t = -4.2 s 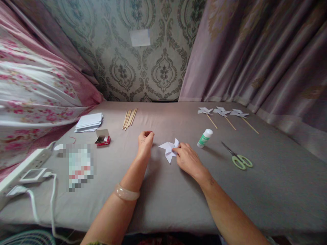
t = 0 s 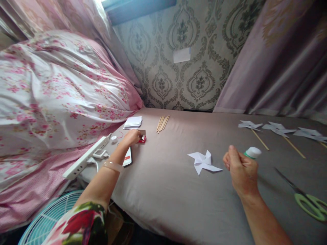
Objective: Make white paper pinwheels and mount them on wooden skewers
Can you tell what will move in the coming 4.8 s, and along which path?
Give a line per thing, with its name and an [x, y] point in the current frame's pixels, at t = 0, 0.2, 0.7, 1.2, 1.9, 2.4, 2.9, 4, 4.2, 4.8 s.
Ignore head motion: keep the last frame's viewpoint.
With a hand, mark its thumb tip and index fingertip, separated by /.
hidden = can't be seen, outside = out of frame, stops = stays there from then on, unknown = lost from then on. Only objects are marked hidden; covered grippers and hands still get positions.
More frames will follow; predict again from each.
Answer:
small metal thumbtack: hidden hidden [139, 135] [156, 136] [201, 152] [204, 152] [205, 152] [216, 150] [217, 149] [219, 149]
right hand: [230, 148]/[232, 166] [230, 147]/[232, 166] [229, 147]/[230, 165] [218, 148]/[221, 165] [204, 154]/[202, 155] [207, 152]/[205, 154] [207, 152]/[206, 152] [218, 150]/[216, 151] [219, 149]/[218, 150] [220, 149]/[218, 150]

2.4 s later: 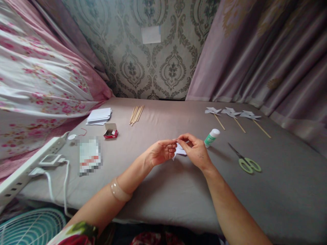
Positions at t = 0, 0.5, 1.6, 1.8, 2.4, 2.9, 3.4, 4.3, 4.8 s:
white paper pinwheel: [179, 150] [179, 150] [179, 150] [179, 150] [181, 151] [172, 137] [172, 136] [175, 136] [176, 136]
small metal thumbtack: [176, 140] [177, 140] [186, 137] [187, 136] [188, 136] [181, 136] [174, 139] stops
left hand: [176, 142]/[176, 143] [179, 141]/[178, 144] [175, 148]/[170, 150] [177, 141]/[173, 141] [182, 146]/[180, 146] [170, 133]/[166, 133] [171, 137]/[167, 136] [174, 137]/[173, 137] [175, 140]/[176, 138]
right hand: [178, 140]/[177, 142] [178, 140]/[178, 140] [188, 137]/[186, 138] [189, 136]/[188, 136] [190, 136]/[188, 136] [182, 137]/[182, 138] [177, 140]/[175, 140] stops

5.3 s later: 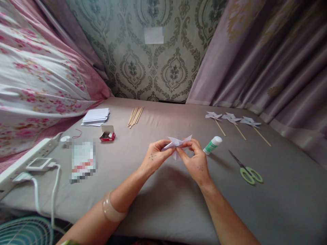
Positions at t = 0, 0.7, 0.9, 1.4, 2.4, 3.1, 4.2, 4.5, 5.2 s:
white paper pinwheel: [177, 144] [177, 148] [177, 148] [177, 150] [176, 151] [174, 150] [181, 145] stops
left hand: [178, 149]/[177, 147] [178, 150]/[178, 148] [177, 150]/[177, 147] [177, 151]/[175, 145] [176, 153]/[175, 151] [174, 151]/[173, 149] [147, 127]/[148, 128] [138, 119]/[139, 119] [134, 143]/[136, 143]
right hand: [179, 148]/[182, 147] [178, 148]/[177, 148] [177, 148]/[177, 149] [177, 149]/[176, 149] [175, 151]/[174, 150] [174, 148]/[173, 148] [182, 143]/[182, 143] stops

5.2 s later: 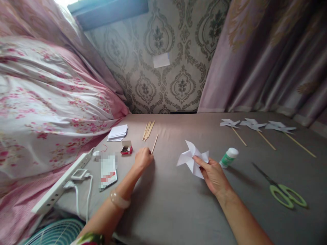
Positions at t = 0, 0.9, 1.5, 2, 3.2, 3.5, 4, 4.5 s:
white paper pinwheel: [193, 158] [197, 158] [179, 154] [175, 156] [174, 156] [174, 156] [174, 159] [173, 160]
wooden skewer: [153, 148] [168, 152] [168, 158] [176, 146] [176, 147] [176, 149] [173, 152] [172, 153]
left hand: [149, 156]/[151, 155] [176, 136]/[176, 138] [173, 142]/[175, 138] [174, 149]/[175, 146] [172, 152]/[174, 149] [172, 153]/[175, 150] [169, 155]/[173, 152] [168, 156]/[172, 152]
right hand: [194, 156]/[193, 155] [198, 158]/[197, 156] [184, 152]/[181, 153] [184, 152]/[177, 152] [185, 153]/[178, 152] [183, 152]/[179, 153] [183, 157]/[173, 153] [185, 157]/[171, 154]

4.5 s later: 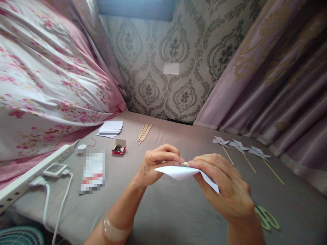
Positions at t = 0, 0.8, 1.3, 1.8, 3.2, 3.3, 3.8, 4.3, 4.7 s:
white paper pinwheel: [185, 172] [187, 150] [183, 152] [182, 153] [209, 168] [206, 148] [205, 140] [200, 132] [202, 132]
wooden skewer: [184, 164] hidden hidden hidden [190, 157] [185, 154] [186, 152] [184, 147] [186, 147]
small metal thumbtack: hidden hidden hidden hidden hidden hidden [205, 140] [200, 132] [202, 132]
left hand: [180, 166]/[184, 163] [180, 160]/[183, 152] [183, 156]/[181, 155] [183, 155]/[180, 156] [183, 162]/[184, 160] [182, 160]/[183, 160] [184, 159]/[179, 162] [183, 156]/[181, 157] [183, 157]/[182, 157]
right hand: [198, 171]/[187, 166] [186, 151]/[186, 149] [182, 152]/[182, 152] [181, 152]/[181, 152] [210, 164]/[211, 164] [212, 150]/[215, 147] [233, 142]/[225, 135] [198, 165]/[190, 164] [210, 153]/[203, 146]

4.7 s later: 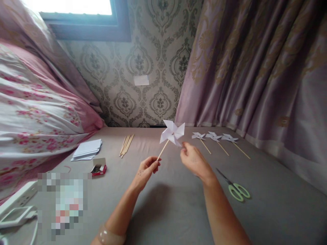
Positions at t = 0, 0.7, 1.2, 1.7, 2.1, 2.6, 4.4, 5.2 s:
white paper pinwheel: [173, 133] [172, 134] [175, 135] [175, 136] [170, 135] [146, 134] [184, 134] [184, 134]
wooden skewer: [162, 150] [162, 153] [165, 151] [164, 153] [162, 151] [152, 150] [193, 144] [190, 143]
small metal thumbtack: [173, 133] [172, 134] [175, 136] [175, 136] [171, 135] [146, 134] hidden hidden
right hand: [182, 150]/[176, 146] [178, 156]/[170, 153] [193, 143]/[187, 131] [184, 152]/[176, 151] [184, 174]/[171, 173] [156, 166]/[155, 171] [195, 148]/[196, 147] [191, 147]/[192, 146]

